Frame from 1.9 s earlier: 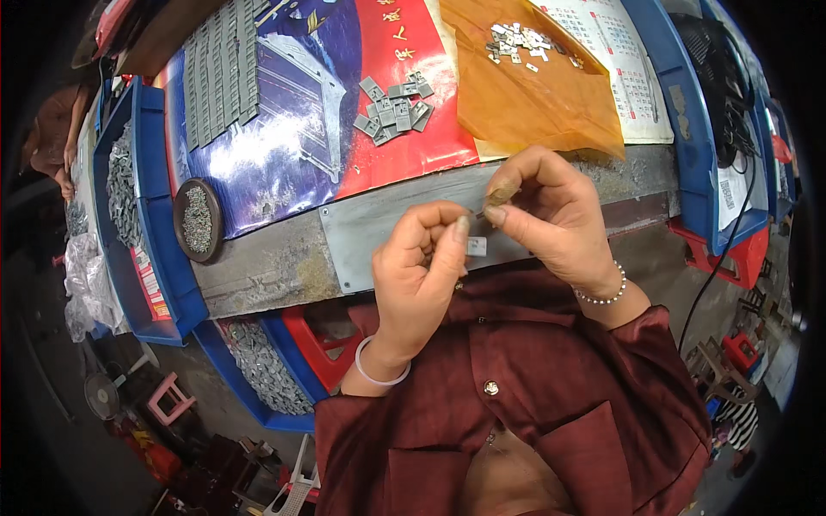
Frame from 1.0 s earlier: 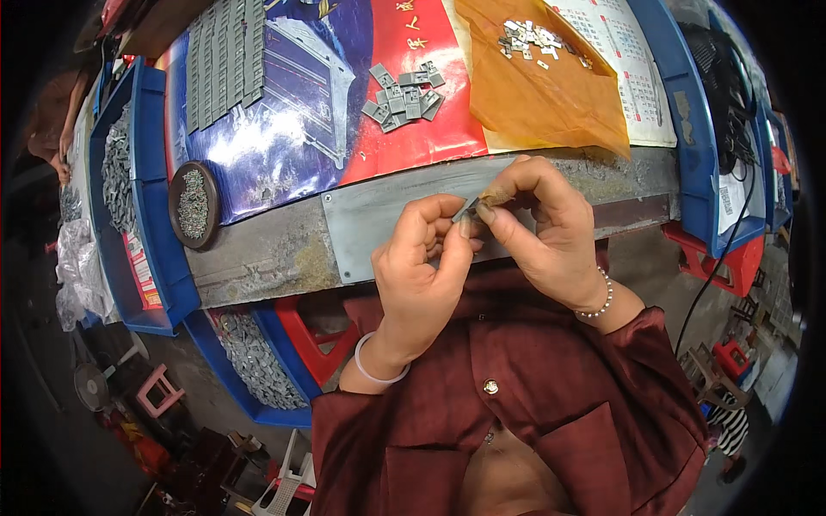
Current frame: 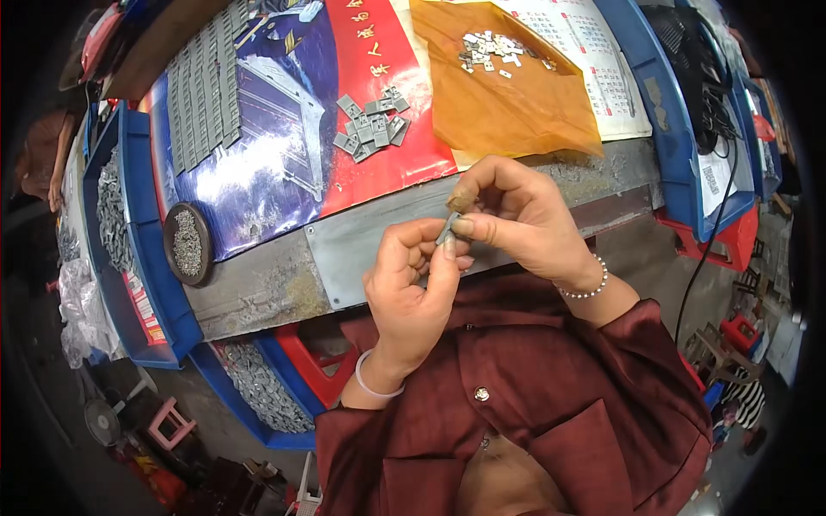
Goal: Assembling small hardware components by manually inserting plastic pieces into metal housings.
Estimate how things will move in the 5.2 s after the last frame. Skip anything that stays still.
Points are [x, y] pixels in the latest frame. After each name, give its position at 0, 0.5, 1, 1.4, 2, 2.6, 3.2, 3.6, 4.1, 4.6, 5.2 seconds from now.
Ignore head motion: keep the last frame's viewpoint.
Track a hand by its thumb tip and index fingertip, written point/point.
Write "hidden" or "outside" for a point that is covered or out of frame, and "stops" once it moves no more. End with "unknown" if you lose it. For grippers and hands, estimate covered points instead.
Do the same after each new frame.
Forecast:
small grey rectangular housing: [448, 228] [447, 238] [452, 235] [451, 236] [451, 233] [451, 231] [450, 232] [451, 232] [447, 232] [450, 242] [447, 245]
left hand: [448, 243]/[438, 225] [449, 245]/[444, 233] [447, 243]/[441, 232] [445, 243]/[439, 232] [443, 242]/[435, 230] [445, 239]/[439, 228] [448, 241]/[438, 232] [449, 241]/[440, 232] [450, 240]/[440, 233] [446, 252]/[437, 244] [444, 253]/[436, 232]
right hand: [458, 222]/[457, 203] [462, 238]/[461, 219] [468, 242]/[463, 213] [464, 246]/[460, 210] [465, 243]/[458, 210] [466, 229]/[452, 203] [465, 232]/[453, 212] [465, 231]/[453, 214] [461, 222]/[456, 206] [457, 224]/[450, 215] [456, 227]/[450, 211]

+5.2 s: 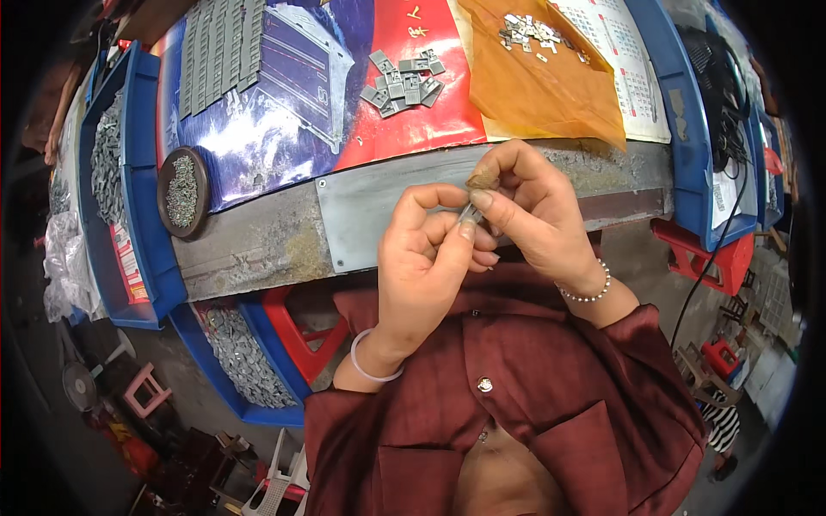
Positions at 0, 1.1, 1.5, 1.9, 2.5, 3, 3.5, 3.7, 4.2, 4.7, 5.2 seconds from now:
small grey rectangular housing: [470, 213] [444, 230] [337, 119] outside outside outside stops
left hand: [466, 221]/[459, 198] [445, 228]/[429, 173] [360, 224]/[334, 168] [359, 232]/[319, 206] [368, 236]/[330, 220] [366, 233]/[332, 218] [358, 237]/[338, 216] [291, 351]/[333, 301] [177, 484]/[130, 515] [256, 434]/[393, 488] [473, 298]/[479, 262]
right hand: [484, 194]/[479, 177] [480, 237]/[465, 214] [386, 122]/[352, 98] outside outside outside outside outside outside [456, 50]/[445, 33] [399, 54]/[395, 40]

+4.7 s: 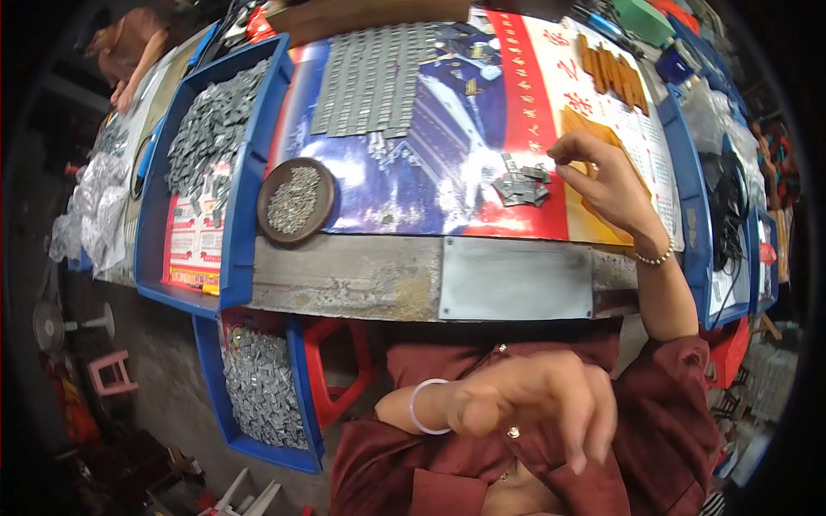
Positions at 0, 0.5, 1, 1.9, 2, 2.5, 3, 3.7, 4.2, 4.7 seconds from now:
small grey rectangular housing: hidden [504, 157] [493, 173] [539, 300] [543, 299] [541, 298] [550, 296] [543, 297] [546, 292] [560, 282]
tiny silver metal insert: hidden hidden hidden hidden hidden hidden hidden hidden [608, 194] [577, 267]
left hand: [452, 410]/[566, 439] [547, 352]/[554, 326] [517, 320]/[515, 293] [519, 293]/[520, 298] [524, 295]/[523, 302] [529, 289]/[533, 290] [540, 300]/[540, 280] [541, 298]/[543, 281] [541, 295]/[545, 281] [558, 281]/[554, 272]
right hand: [563, 170]/[558, 154] [520, 159]/[519, 147] [516, 190]/[499, 168] [554, 300]/[551, 272] [557, 299]/[555, 271] [564, 305]/[562, 291] [568, 299]/[570, 282] [615, 188]/[615, 186] [615, 197]/[618, 185] [588, 268]/[588, 249]

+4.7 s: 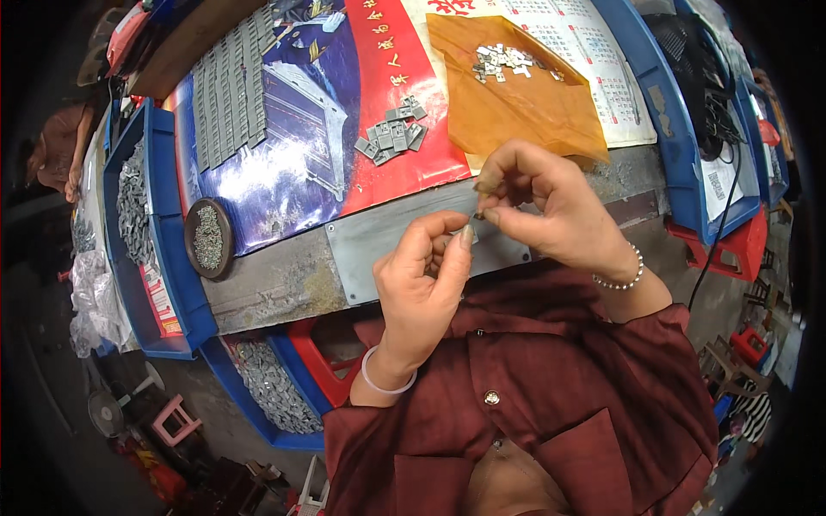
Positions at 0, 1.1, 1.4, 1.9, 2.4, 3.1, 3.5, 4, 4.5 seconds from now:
small grey rectangular housing: [469, 233] [470, 228] [469, 230] [461, 232] [455, 222] [450, 221] [460, 226] [452, 225] [455, 231]
left hand: [464, 234]/[458, 223] [466, 236]/[462, 222] [463, 240]/[463, 233] [446, 239]/[447, 216] [453, 241]/[443, 213] [451, 239]/[441, 213] [451, 243]/[446, 217] [446, 241]/[441, 216] [453, 239]/[450, 226]
right hand: [494, 211]/[487, 187] [483, 223]/[486, 212] [483, 207]/[477, 197] [482, 224]/[487, 210] [463, 230]/[470, 205] [464, 222]/[465, 206] [470, 218]/[474, 199] [463, 223]/[461, 209] [461, 227]/[460, 204]

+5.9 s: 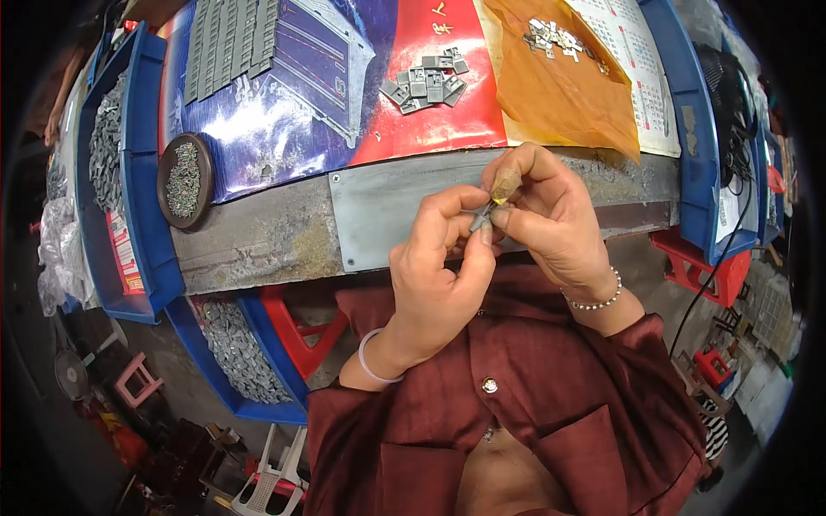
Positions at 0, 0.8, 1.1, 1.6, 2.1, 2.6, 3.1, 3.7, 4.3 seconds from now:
small grey rectangular housing: [483, 218] [483, 222] [477, 223] [466, 229] [443, 232] [320, 10] outside stops
left hand: [477, 229]/[471, 193] [473, 231]/[462, 190] [466, 231]/[456, 187] [449, 234]/[435, 186] [428, 232]/[415, 180] [313, 211]/[293, 171] [337, 215]/[301, 189] [335, 213]/[308, 190] [321, 207]/[309, 184]
right hand: [497, 212]/[502, 186] [500, 224]/[491, 193] [497, 225]/[486, 189] [491, 233]/[481, 190] [477, 243]/[458, 215] [362, 19]/[348, 2] outside outside [420, 104]/[405, 84]

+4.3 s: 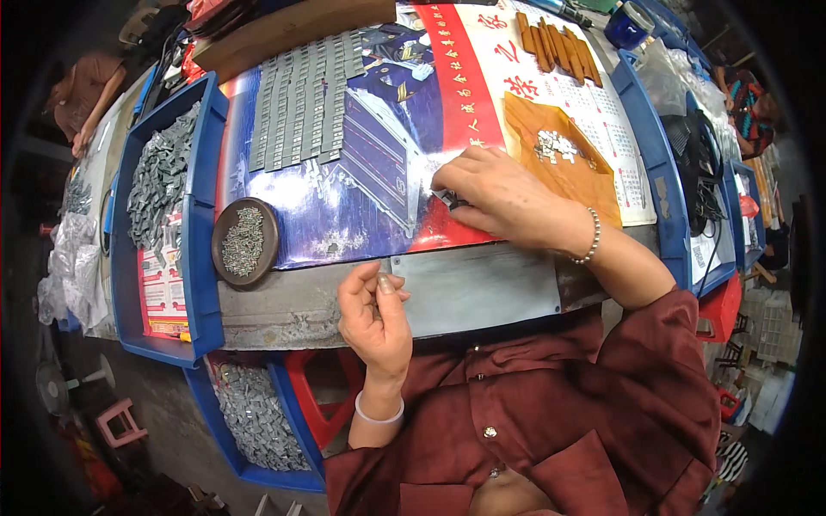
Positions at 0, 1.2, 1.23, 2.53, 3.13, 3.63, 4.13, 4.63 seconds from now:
small grey rectangular housing: [445, 197] [416, 221] [417, 228] [513, 304] [527, 297] [505, 296] [489, 288] [492, 289]
left hand: [382, 282]/[372, 263] [393, 275]/[379, 253] [393, 276]/[379, 253] [497, 302]/[488, 271] [514, 312]/[517, 306] [495, 306]/[496, 297] [483, 292]/[480, 276] [482, 293]/[480, 278]
right hand: [463, 205]/[453, 189] [444, 223]/[427, 213] [444, 232]/[427, 221] [524, 296]/[521, 283] [542, 293]/[543, 270] [549, 268]/[550, 254] [577, 180]/[575, 163] [558, 162]/[557, 154]

